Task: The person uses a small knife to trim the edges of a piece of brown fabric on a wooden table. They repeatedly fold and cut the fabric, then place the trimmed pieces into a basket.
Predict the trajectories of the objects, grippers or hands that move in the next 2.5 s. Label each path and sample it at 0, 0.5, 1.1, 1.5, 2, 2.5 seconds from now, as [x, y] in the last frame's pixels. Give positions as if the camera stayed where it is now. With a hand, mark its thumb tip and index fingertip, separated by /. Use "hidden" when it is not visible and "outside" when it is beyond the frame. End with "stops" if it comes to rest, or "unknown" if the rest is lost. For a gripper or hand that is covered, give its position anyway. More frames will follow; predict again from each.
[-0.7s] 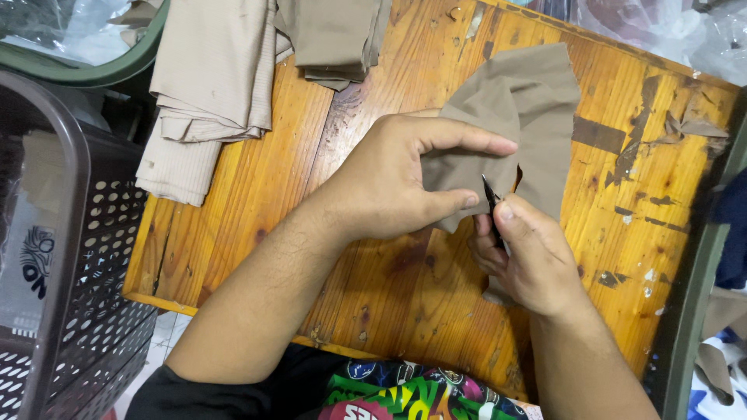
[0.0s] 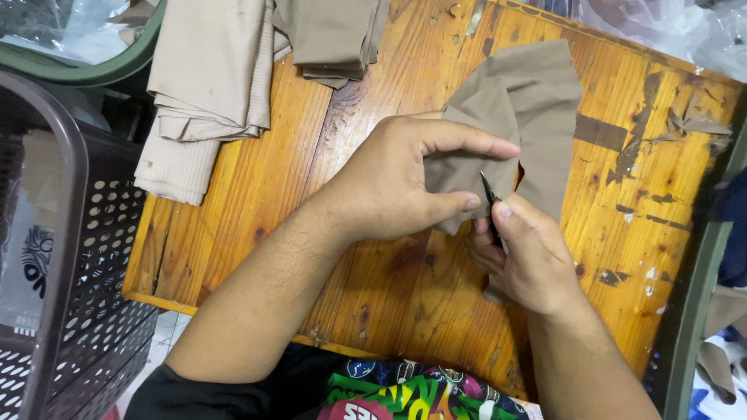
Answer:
small black cutter: [493, 207] [492, 204] [493, 206] [494, 206] [495, 205] [507, 234]
left hand: [473, 203]/[512, 152] [473, 201]/[508, 145] [467, 206]/[510, 151] [472, 212]/[514, 158] [474, 202]/[511, 150] [467, 206]/[494, 162]
right hand: [500, 207]/[486, 234] [501, 206]/[489, 232] [500, 207]/[488, 234] [503, 210]/[488, 234] [506, 209]/[490, 235] [522, 248]/[496, 266]

